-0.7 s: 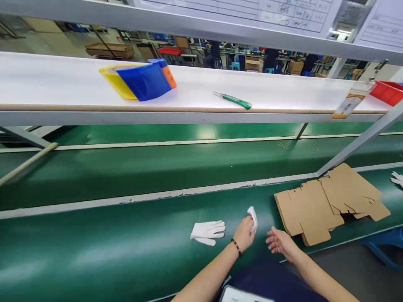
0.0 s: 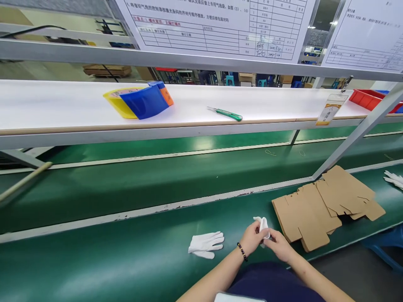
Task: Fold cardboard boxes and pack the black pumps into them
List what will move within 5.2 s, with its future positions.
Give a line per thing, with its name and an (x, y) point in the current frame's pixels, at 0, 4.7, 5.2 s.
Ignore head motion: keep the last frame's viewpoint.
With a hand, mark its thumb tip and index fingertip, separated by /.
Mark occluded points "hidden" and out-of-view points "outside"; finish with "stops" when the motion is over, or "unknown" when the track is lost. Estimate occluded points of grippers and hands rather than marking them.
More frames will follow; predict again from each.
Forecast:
white cotton glove: (206, 244) (208, 239) (214, 246)
left hand: (269, 231)/(265, 232) (223, 244)/(227, 241) (213, 241)/(211, 242)
right hand: (262, 237)/(259, 237) (271, 254)/(273, 254) (264, 256)/(271, 261)

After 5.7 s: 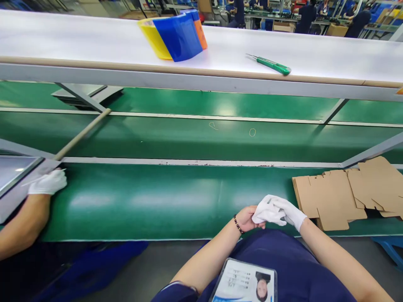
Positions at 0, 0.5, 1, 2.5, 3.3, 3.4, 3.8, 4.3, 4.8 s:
white cotton glove: (268, 212) (272, 200) (276, 202) outside hidden hidden hidden hidden hidden
stack of flat cardboard box blanks: (377, 185) (377, 185) (377, 185) (377, 185) (377, 185) (377, 185) (377, 185) (383, 175) outside
left hand: (263, 209)/(267, 214) (257, 199)/(262, 196) (271, 201)/(269, 199) outside (400, 187)/(391, 179) unknown
right hand: (275, 201)/(270, 196) (287, 189)/(285, 184) (291, 194)/(289, 189) outside (397, 224)/(402, 231) outside outside outside/(401, 173) outside

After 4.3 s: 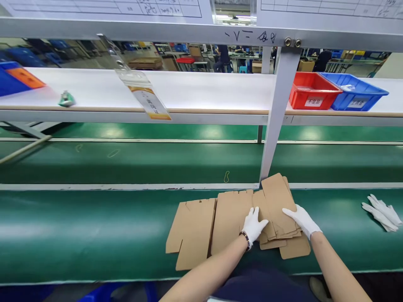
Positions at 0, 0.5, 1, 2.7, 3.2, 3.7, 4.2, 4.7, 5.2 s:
stack of flat cardboard box blanks: (277, 208) (309, 198) (307, 202) (193, 209) (152, 265) (144, 255) (155, 248) (132, 273) (125, 271)
small stack of flat cardboard box blanks: (293, 243) (293, 243) (275, 229) (211, 280) (211, 280) (211, 280) (230, 263) (183, 264) hidden
left hand: (267, 221)/(257, 209) (255, 207)/(258, 207) (268, 237)/(267, 241) (155, 242)/(184, 233) (69, 284)/(96, 224) (101, 259)/(131, 238) (117, 256)/(132, 241) (83, 286)/(109, 263) unknown
right hand: (286, 210)/(285, 206) (326, 206)/(321, 201) (323, 212)/(321, 207) (181, 222)/(189, 199) (124, 270)/(140, 246) (207, 235)/(220, 214) (226, 242)/(234, 223) (199, 228)/(208, 218) (116, 254)/(147, 227)

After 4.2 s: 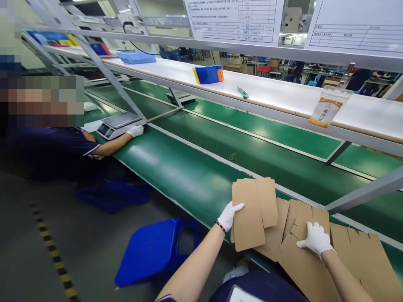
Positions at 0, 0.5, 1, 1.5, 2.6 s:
stack of flat cardboard box blanks: (253, 212) (239, 223) (237, 219) (216, 204) (246, 212)
small stack of flat cardboard box blanks: (309, 264) (306, 242) hidden hidden hidden
left hand: (243, 205)/(244, 199) (229, 213)/(233, 206) unknown
right hand: (300, 242)/(307, 228) (311, 218)/(309, 213) (255, 204)/(260, 195) (227, 215)/(236, 196) (265, 205)/(277, 202)

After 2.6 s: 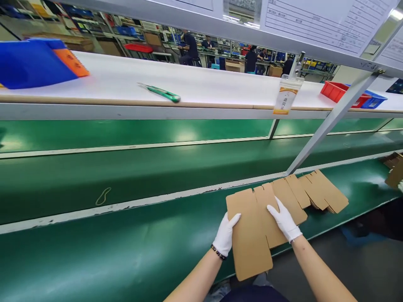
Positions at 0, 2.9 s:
stack of flat cardboard box blanks: (258, 226) (309, 189)
left hand: (241, 214)/(240, 206) (315, 196)/(300, 179)
right hand: (270, 205)/(273, 194) (313, 171)/(304, 179)

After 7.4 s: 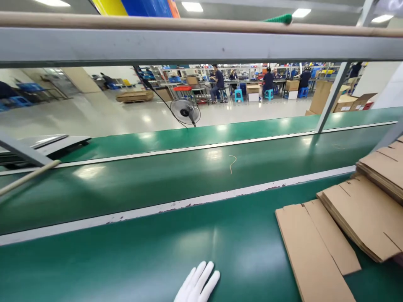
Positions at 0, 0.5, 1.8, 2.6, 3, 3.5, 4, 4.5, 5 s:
brown folding cardboard box: (315, 250) (315, 250) (257, 262) (232, 295) outside outside outside outside outside

